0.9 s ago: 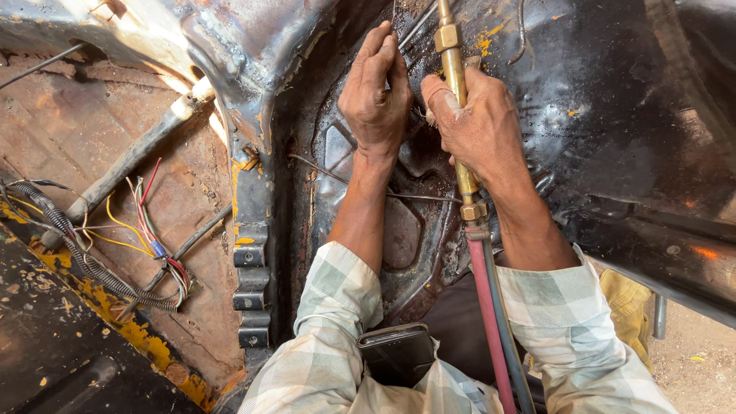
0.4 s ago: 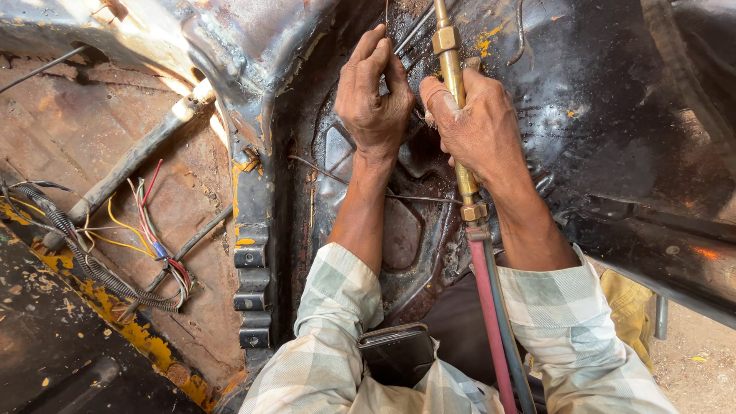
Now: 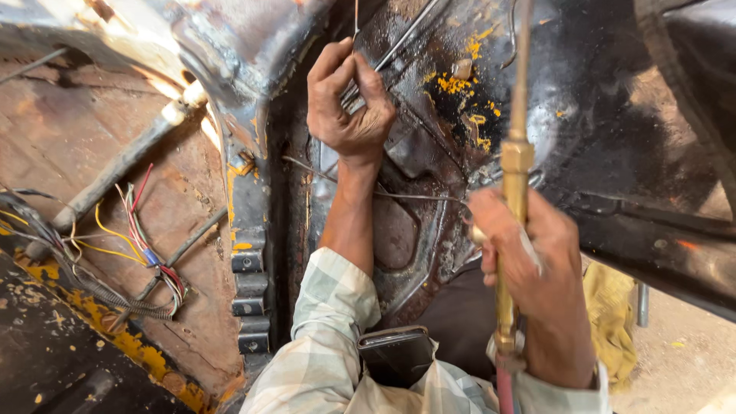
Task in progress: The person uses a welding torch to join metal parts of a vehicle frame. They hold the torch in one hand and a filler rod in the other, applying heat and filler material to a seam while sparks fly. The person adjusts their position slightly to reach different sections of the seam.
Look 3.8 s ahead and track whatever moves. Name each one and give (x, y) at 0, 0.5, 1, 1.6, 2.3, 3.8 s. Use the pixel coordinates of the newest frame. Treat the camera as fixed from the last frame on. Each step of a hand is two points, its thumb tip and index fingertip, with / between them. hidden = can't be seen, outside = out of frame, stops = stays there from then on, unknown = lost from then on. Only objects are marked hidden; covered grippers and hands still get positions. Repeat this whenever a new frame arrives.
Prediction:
brass welding torch with hoses: (513, 219) (499, 138) (474, 100) (453, 98) stops
thin metal filler rod: (357, 20) (374, 17) (368, 16) (360, 15) (358, 13) (360, 6)
left hand: (360, 56)/(352, 59) (374, 44)/(371, 39) (366, 40)/(363, 31) (358, 32)/(353, 26) (353, 35)/(352, 28) (354, 37)/(352, 30)
right hand: (480, 192)/(474, 204) (475, 117)/(476, 144) (448, 79)/(445, 100) (427, 82)/(429, 111) (426, 86)/(427, 112) (423, 86)/(424, 108)

